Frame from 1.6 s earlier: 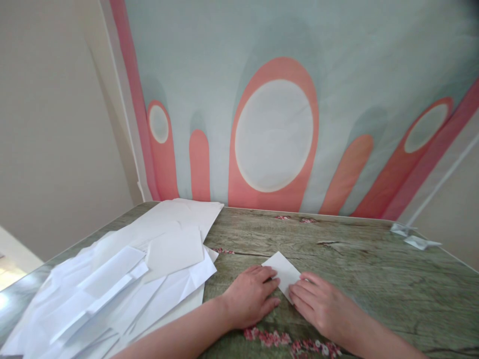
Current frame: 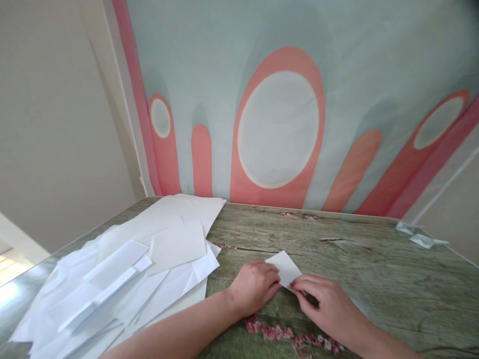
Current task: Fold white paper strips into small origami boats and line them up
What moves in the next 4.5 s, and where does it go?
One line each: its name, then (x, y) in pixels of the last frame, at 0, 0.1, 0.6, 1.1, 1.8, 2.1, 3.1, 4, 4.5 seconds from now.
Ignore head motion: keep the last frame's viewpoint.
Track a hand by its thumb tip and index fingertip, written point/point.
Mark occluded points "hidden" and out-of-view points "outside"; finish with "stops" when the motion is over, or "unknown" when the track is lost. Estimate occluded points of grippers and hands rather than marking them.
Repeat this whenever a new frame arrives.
left hand: (281, 287)/(282, 285) (280, 285)/(280, 285) (279, 283)/(280, 282) (284, 297)/(289, 281) (284, 301)/(286, 282) (284, 301)/(286, 282) (282, 305)/(288, 284) (280, 311)/(285, 279) (282, 317)/(284, 281)
right hand: (299, 292)/(292, 297) (297, 293)/(291, 298) (296, 280)/(298, 293) (296, 276)/(302, 289) (295, 278)/(304, 288) stops

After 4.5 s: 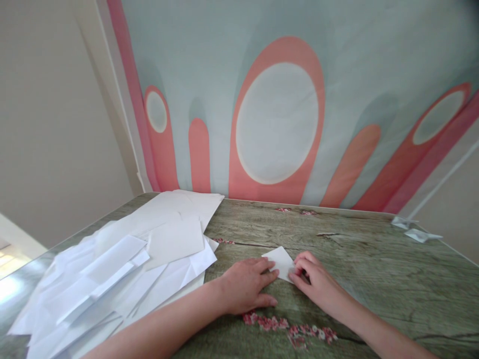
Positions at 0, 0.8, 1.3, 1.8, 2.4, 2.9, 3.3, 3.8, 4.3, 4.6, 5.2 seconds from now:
left hand: (277, 308)/(280, 275) (281, 311)/(283, 274) (280, 311)/(281, 275) (279, 310)/(280, 275) (281, 309)/(281, 274) (281, 305)/(275, 281) (265, 272)/(273, 266) (264, 270)/(270, 267) (266, 269)/(269, 267) (274, 287)/(274, 287) (274, 289)/(280, 288)
right hand: (293, 274)/(298, 279) (291, 283)/(282, 281) (293, 288)/(282, 281) (308, 300)/(306, 305) (301, 286)/(285, 276) (299, 286)/(287, 277) (300, 282)/(284, 274) (298, 283)/(280, 275) (299, 280)/(279, 276) (297, 280)/(283, 274) (312, 290)/(280, 280)

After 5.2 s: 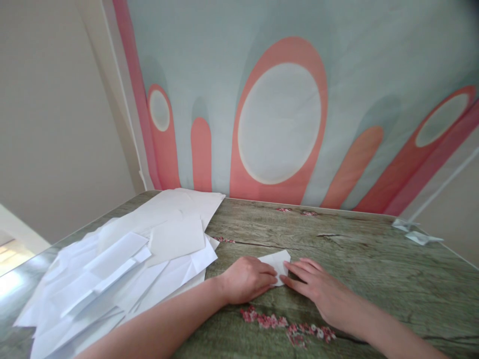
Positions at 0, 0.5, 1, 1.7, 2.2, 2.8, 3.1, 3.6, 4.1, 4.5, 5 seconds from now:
left hand: (274, 288)/(280, 287) (277, 274)/(278, 277) (276, 268)/(272, 270) (276, 269)/(275, 263) (281, 291)/(287, 268) unknown
right hand: (311, 290)/(280, 279) (328, 301)/(285, 273) (330, 307)/(284, 282) (331, 307)/(282, 280) (329, 309)/(281, 280) (330, 311)/(283, 282) (333, 311)/(283, 282) (332, 311)/(282, 282) (329, 302)/(284, 281) (332, 306)/(283, 282) (320, 302)/(283, 283)

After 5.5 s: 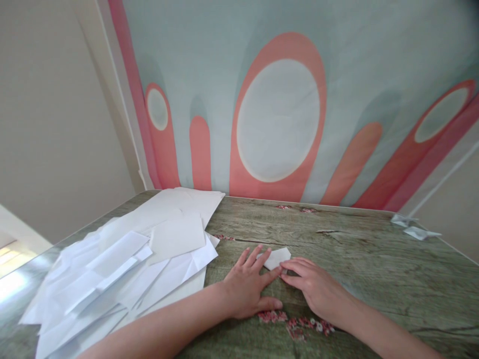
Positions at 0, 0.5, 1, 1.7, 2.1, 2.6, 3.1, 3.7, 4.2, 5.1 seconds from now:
right hand: (293, 282)/(279, 279) (301, 285)/(278, 278) (299, 288)/(278, 279) (300, 286)/(277, 279) (296, 288)/(277, 278) (292, 279)/(275, 266) (291, 267)/(275, 259) (287, 264)/(289, 256) (288, 265)/(290, 257) (288, 266)/(287, 254)

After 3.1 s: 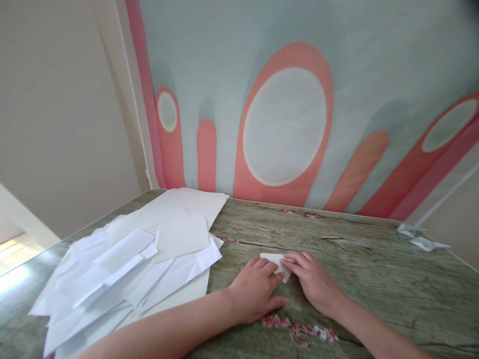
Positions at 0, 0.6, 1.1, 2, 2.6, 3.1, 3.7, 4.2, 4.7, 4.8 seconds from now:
left hand: (289, 305)/(287, 277) (279, 277)/(280, 277) (270, 265)/(267, 257) (272, 269)/(269, 257) (274, 269)/(277, 267) (275, 272)/(283, 270) (286, 296)/(281, 270) stops
right hand: (295, 272)/(279, 263) (291, 269)/(293, 261) (292, 270)/(294, 261) (292, 271)/(291, 258) (291, 272)/(284, 268) (291, 273)/(281, 269) (291, 284)/(282, 270) (290, 289)/(288, 272) (295, 287)/(296, 272) (293, 286)/(289, 269)

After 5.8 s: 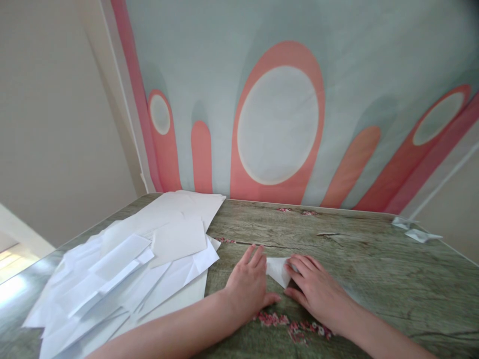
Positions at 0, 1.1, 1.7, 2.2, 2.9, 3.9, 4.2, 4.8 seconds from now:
left hand: (281, 302)/(268, 267) (268, 272)/(261, 257) (271, 281)/(267, 260) (274, 268)/(272, 267) (274, 280)/(277, 278) (272, 266)/(280, 265) (272, 267)/(280, 266) (286, 308)/(287, 267)
right hand: (288, 287)/(284, 271) (293, 269)/(292, 265) (292, 275)/(290, 258) (298, 269)/(296, 254) (299, 279)/(288, 276) (291, 268)/(292, 278) stops

